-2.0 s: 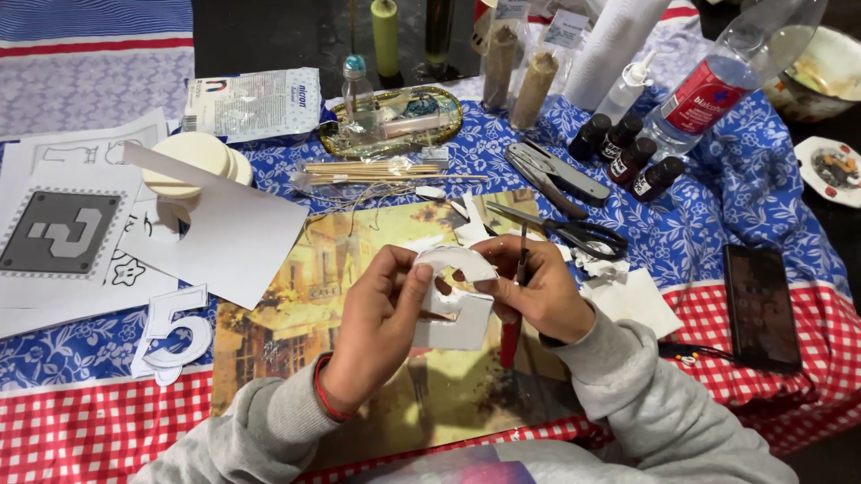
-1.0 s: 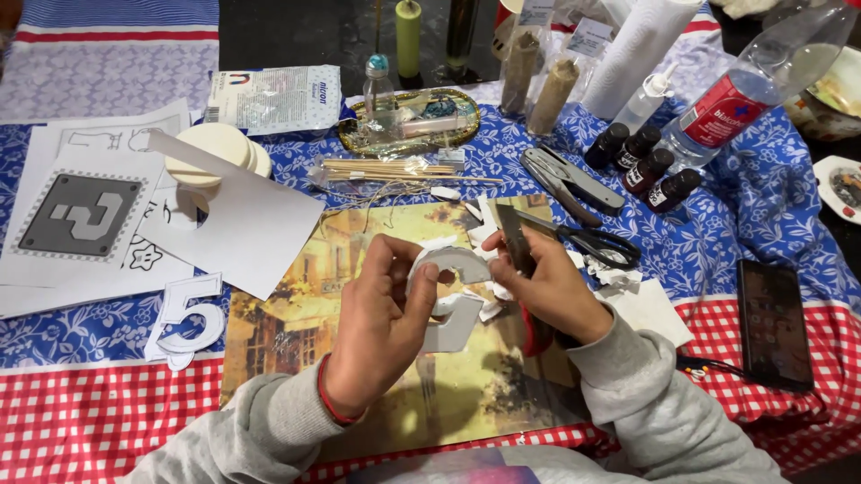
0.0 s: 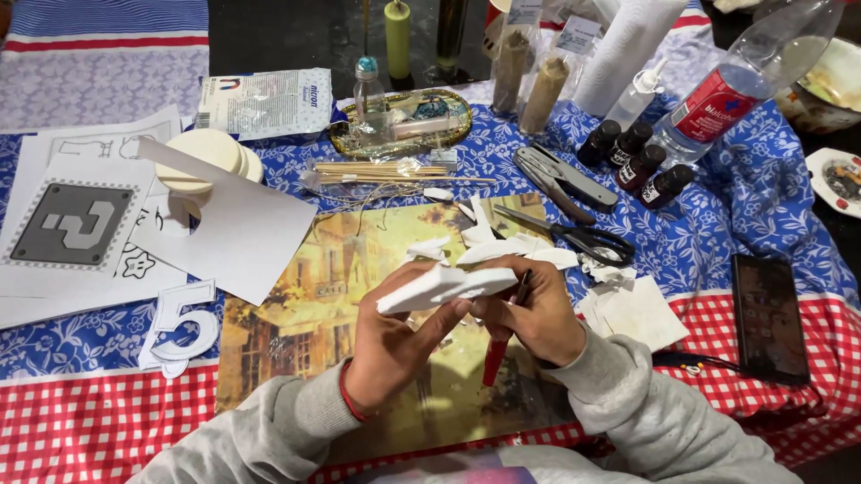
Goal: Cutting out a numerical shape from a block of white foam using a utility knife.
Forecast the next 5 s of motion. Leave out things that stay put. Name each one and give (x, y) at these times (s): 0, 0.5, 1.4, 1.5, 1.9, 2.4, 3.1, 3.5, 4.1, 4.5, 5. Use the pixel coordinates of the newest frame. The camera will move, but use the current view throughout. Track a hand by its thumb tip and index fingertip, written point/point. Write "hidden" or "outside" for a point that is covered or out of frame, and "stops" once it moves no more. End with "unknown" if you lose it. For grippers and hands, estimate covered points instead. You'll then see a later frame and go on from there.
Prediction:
white foam number 5: (447, 285) (441, 274) (429, 265) (443, 251) (437, 236) (463, 222) (466, 254) (468, 255) (472, 250) (483, 257) (504, 271)
red-handled utility knife: (504, 329) (506, 337) (498, 341) (497, 338) (496, 316) (507, 288) (509, 305) (509, 304) (532, 287) (514, 346) (520, 338)
left hand: (463, 308)/(456, 279) (446, 323)/(465, 285) (439, 289)/(447, 271) (439, 288)/(454, 261) (441, 284)/(447, 262) (440, 270)/(418, 266) (447, 292)/(432, 272) (452, 297)/(459, 280) (431, 296)/(418, 270) (443, 309)/(435, 290) (461, 320)/(454, 303)
right hand: (477, 303)/(469, 282) (484, 307)/(467, 300) (472, 300)/(464, 298) (472, 294)/(464, 290) (473, 286)/(469, 278) (496, 248)/(480, 267) (486, 294)/(478, 284) (488, 296)/(474, 277) (573, 274)/(531, 268) (496, 351)/(507, 325) (484, 337)/(493, 313)

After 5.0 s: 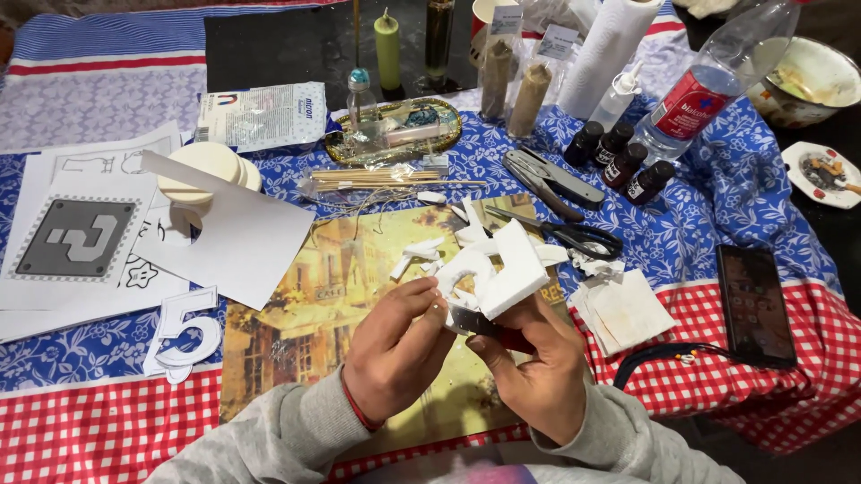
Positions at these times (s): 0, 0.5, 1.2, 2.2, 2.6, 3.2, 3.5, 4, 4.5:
white foam number 5: (492, 272) (496, 276) (486, 275) (472, 264) (459, 245) (450, 255) (441, 265) (437, 270) (432, 265)
red-handled utility knife: (511, 337) (514, 335) (527, 333) (511, 327) (553, 310) (526, 305) (519, 306) (513, 305) (520, 310)
left hand: (453, 322)/(445, 304) (451, 325)/(444, 303) (447, 323)/(438, 305) (451, 316)/(438, 308) (444, 288)/(435, 255) (452, 292)/(442, 257) (419, 266)/(413, 242) (344, 218)/(377, 215) (409, 252)/(420, 244)
right hand: (476, 337)/(484, 314) (480, 335)/(486, 304) (496, 328)/(498, 309) (473, 322)/(478, 291) (506, 287)/(525, 285) (488, 288)/(486, 282) (481, 295)/(481, 287) (474, 296)/(473, 286) (476, 305)/(469, 288)

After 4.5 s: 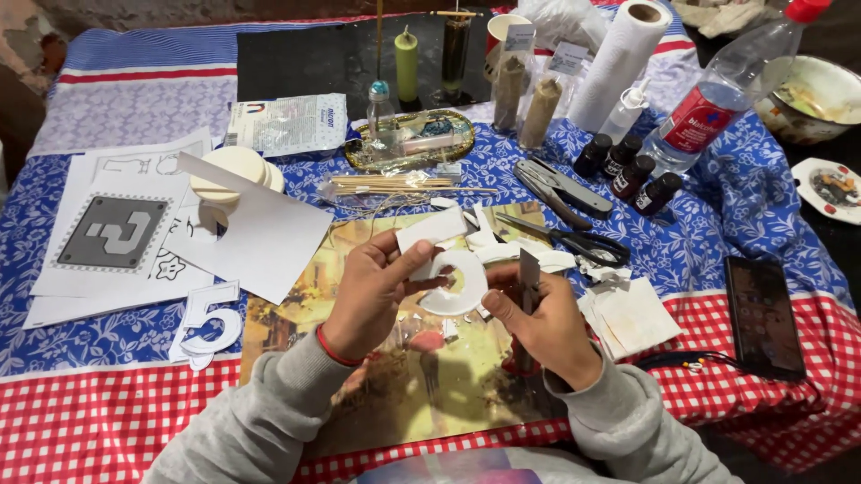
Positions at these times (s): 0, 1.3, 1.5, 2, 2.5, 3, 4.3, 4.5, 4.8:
white foam number 5: (444, 258) (454, 335) (455, 336) (458, 337) (457, 338) stops
red-handled utility knife: (527, 302) (547, 297) (545, 298) (545, 301) (545, 290) (542, 298) (536, 301) (544, 298) (553, 282)
left hand: (422, 244)/(433, 238) (462, 307)/(465, 291) (463, 309)/(464, 293) (465, 311)/(465, 299) (465, 312)/(465, 297) (464, 311)/(461, 301) stops
right hand: (484, 296)/(478, 280) (488, 309)/(529, 301) (485, 311)/(524, 304) (488, 309)/(526, 305) (489, 294)/(523, 294) (487, 307)/(526, 307) (482, 304)/(516, 307) (486, 302)/(523, 307) (520, 265)/(531, 276)

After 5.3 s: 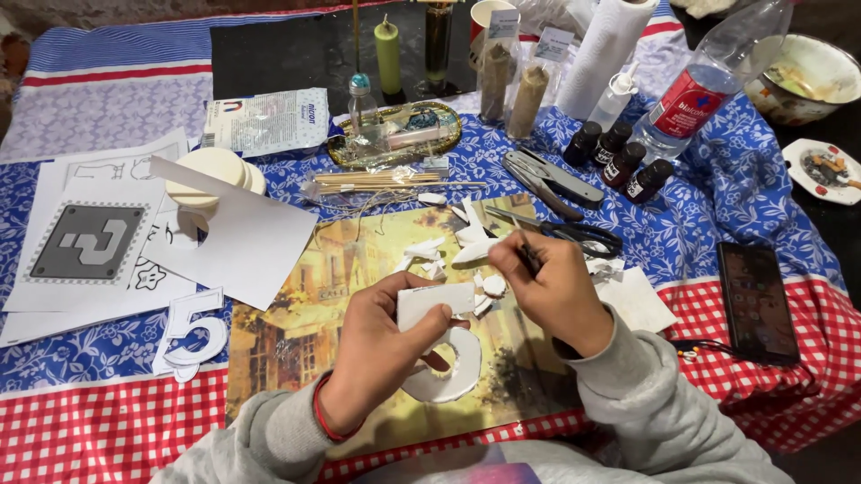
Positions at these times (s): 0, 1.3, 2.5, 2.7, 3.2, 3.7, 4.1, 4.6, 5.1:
white foam number 5: (440, 337) (421, 265) (435, 251) (416, 263) (404, 268) stops
red-handled utility knife: (541, 276) (490, 266) (501, 279) (499, 266) (529, 324) (510, 301) stops
left hand: (447, 309)/(446, 295) (379, 232)/(409, 226) (444, 325)/(435, 228) (425, 278)/(438, 242) (435, 287)/(422, 243) (434, 287)/(426, 252) (429, 285)/(426, 265) (423, 280)/(421, 261) (422, 282)/(422, 261)
right hand: (498, 244)/(501, 261) (448, 265)/(440, 260) (469, 262)/(459, 263) (458, 278)/(452, 262) (491, 274)/(494, 303) (467, 270)/(478, 287) (463, 273)/(474, 290) stops

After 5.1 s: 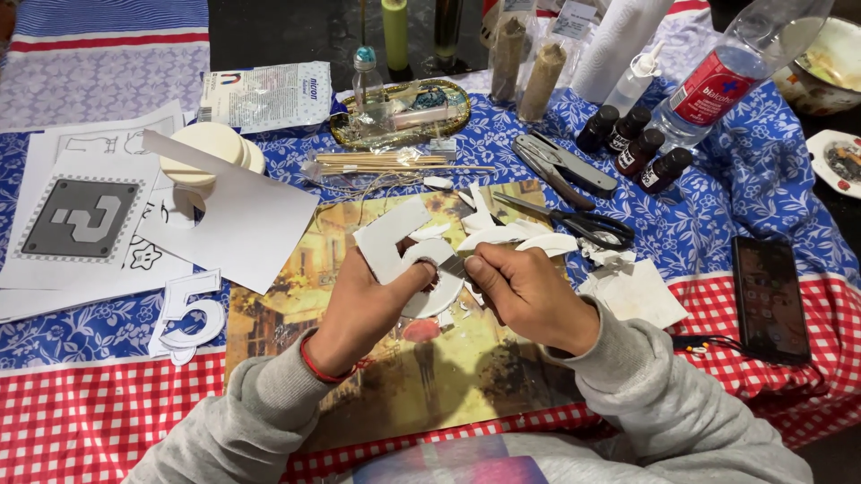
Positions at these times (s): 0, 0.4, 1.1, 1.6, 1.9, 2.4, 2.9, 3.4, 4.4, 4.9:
white foam number 5: (409, 251) (406, 248) (399, 243) (396, 240) (400, 243) (397, 241) (395, 239) (394, 238) (414, 248) (410, 263)
red-handled utility knife: (514, 293) (511, 293) (506, 293) (513, 293) (512, 288) (505, 295) (500, 300) (496, 303) (514, 292) (513, 263)
left hand: (430, 269)/(429, 247) (427, 264)/(422, 240) (422, 255)/(418, 235) (422, 253)/(417, 238) (425, 256)/(418, 240) (421, 251)/(416, 242) (418, 249)/(414, 239) (415, 248)/(414, 244) (450, 274)/(436, 245) (424, 252)/(427, 246)
right hand: (468, 263)/(483, 284) (468, 263)/(477, 287) (461, 266)/(473, 290) (470, 263)/(477, 288) (468, 253)/(482, 281) (460, 262)/(473, 291) (456, 269)/(464, 289) (451, 272)/(457, 296) (465, 255)/(467, 257) (466, 269)/(463, 248)

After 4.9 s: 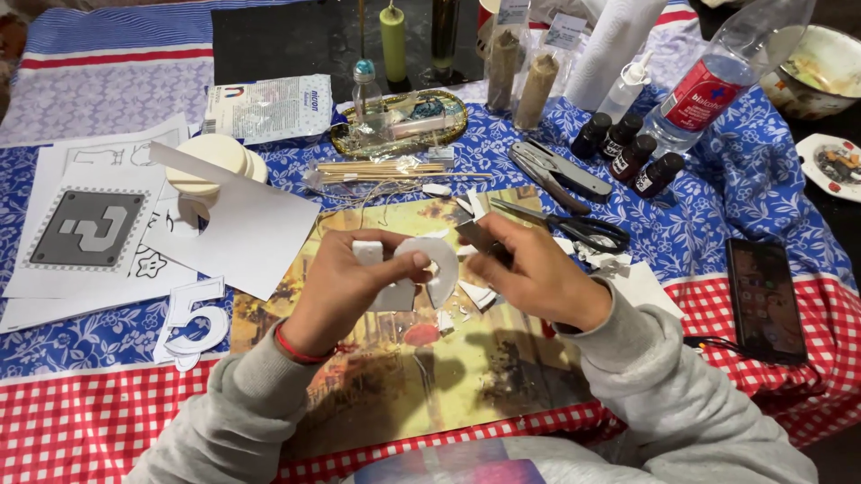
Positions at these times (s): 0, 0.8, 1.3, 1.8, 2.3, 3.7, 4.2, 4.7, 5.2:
white foam number 5: (408, 269) (408, 272) (402, 268) (398, 265) (395, 259) (409, 277) (405, 296) (405, 305) (409, 328)
red-handled utility knife: (509, 268) (505, 295) (501, 298) (498, 302) (519, 285) (507, 275) (524, 362) (497, 331) (491, 338)
left hand: (421, 258)/(424, 253) (420, 258)/(421, 257) (413, 251)/(412, 254) (406, 242)/(406, 246) (403, 236)/(405, 237) (424, 275)/(420, 271) (418, 286)/(413, 280) (424, 299)/(416, 287) (429, 325)/(431, 312)
right hand: (462, 274)/(460, 254) (461, 276)/(470, 282) (457, 279)/(462, 283) (452, 283)/(449, 284) (472, 280)/(491, 280) (454, 280)/(450, 264) (522, 324)/(490, 317) (477, 340)/(473, 291) (489, 338)/(476, 308)

